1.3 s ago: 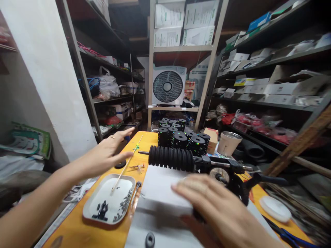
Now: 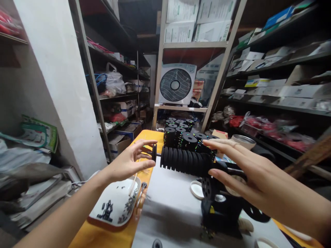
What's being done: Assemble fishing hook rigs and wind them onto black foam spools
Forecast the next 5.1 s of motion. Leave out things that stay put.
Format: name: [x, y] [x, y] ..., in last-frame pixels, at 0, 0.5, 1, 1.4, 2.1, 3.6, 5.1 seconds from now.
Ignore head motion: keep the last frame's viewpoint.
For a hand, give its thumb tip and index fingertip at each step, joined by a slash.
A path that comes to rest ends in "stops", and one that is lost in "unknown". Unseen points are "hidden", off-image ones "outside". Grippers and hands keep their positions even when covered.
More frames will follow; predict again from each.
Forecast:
stack of black foam spools: [182, 161] [180, 164] [176, 160] [174, 159] [172, 157] [182, 160] [182, 160]
single black foam spool: [154, 153] [160, 153] [160, 154] [160, 157] [158, 154] stops
small black spindle nut: [157, 244] [157, 244] [157, 244] [154, 219] [147, 151] [149, 152] [153, 153]
black winding machine crank handle: [299, 193] [299, 193] [299, 193] [299, 193] [299, 193] [297, 239] [313, 208]
left hand: [155, 161]/[157, 143] [142, 173]/[144, 159] [120, 206]/[134, 189] [152, 217]/[159, 213] [151, 148]/[149, 147] [154, 148]/[146, 143] [159, 151]/[148, 144]
right hand: [212, 168]/[202, 142] [151, 162]/[153, 153] [151, 161]/[156, 151] [152, 165]/[164, 156] [154, 169]/[164, 134] [306, 233]/[288, 225] [316, 220]/[297, 204]

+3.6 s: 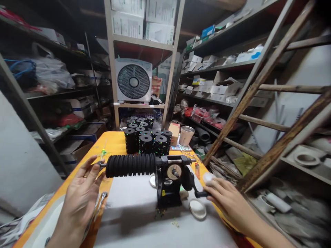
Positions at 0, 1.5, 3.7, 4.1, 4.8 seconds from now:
small black spindle nut: [100, 165] [104, 165] hidden [107, 165] [107, 165]
black winding machine crank handle: [204, 194] [211, 173] [210, 194] stops
left hand: [101, 162]/[97, 156] [106, 165]/[99, 156] [126, 167]/[124, 145] [152, 175]/[160, 157] [154, 171]/[154, 154]
right hand: [209, 189]/[203, 186] [213, 179]/[208, 171] unknown

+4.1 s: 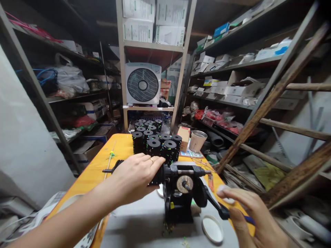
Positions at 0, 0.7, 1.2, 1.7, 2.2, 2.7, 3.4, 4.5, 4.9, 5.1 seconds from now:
stack of black foam spools: [145, 174] [142, 171] [138, 172] stops
yellow-headed pin: hidden hidden hidden hidden hidden hidden [169, 229] [156, 170] stops
left hand: [160, 185]/[169, 165] [162, 181]/[163, 161] [101, 153]/[108, 146] [120, 174]/[116, 153] stops

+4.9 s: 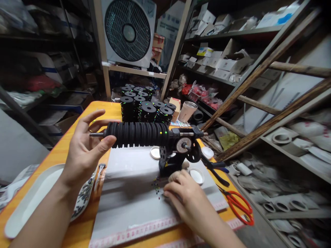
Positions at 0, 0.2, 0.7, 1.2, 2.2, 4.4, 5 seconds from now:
red-headed pin: hidden hidden hidden hidden hidden [168, 129] [150, 129]
right hand: [169, 188]/[166, 194] [162, 191]/[158, 192] [176, 152]/[170, 154] [162, 129]/[155, 133] [162, 157]/[157, 154] [183, 135]/[179, 131] [159, 131]/[151, 132]

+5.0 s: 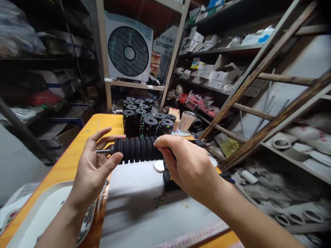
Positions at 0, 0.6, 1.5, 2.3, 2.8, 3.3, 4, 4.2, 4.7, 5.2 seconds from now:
green-headed pin: hidden hidden hidden hidden hidden [151, 163] [144, 146] [142, 148] [145, 149] [145, 149]
right hand: [164, 146]/[158, 149] [166, 165]/[152, 163] [163, 155]/[157, 158] [153, 145]/[147, 150] [158, 199]/[153, 200] [158, 168]/[149, 170] [148, 148]/[141, 151] [149, 152]/[140, 152] [160, 199]/[157, 201] [158, 200]/[153, 199]

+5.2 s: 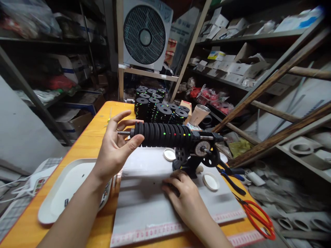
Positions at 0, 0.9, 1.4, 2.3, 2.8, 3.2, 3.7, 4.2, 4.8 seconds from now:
stack of black foam spools: [162, 135] [154, 133] [151, 134] [162, 135] [161, 135] [152, 134] [149, 135] [162, 135] [159, 135]
green-headed pin: hidden hidden hidden hidden [171, 171] [153, 129] [151, 133] stops
right hand: [167, 185]/[163, 183] [164, 129]/[159, 131] [161, 133]/[156, 134] [173, 189]/[169, 190] [179, 172]/[171, 173] [159, 129]/[159, 128] [157, 132]/[152, 136] [177, 184]/[172, 189] [176, 147]/[166, 150]

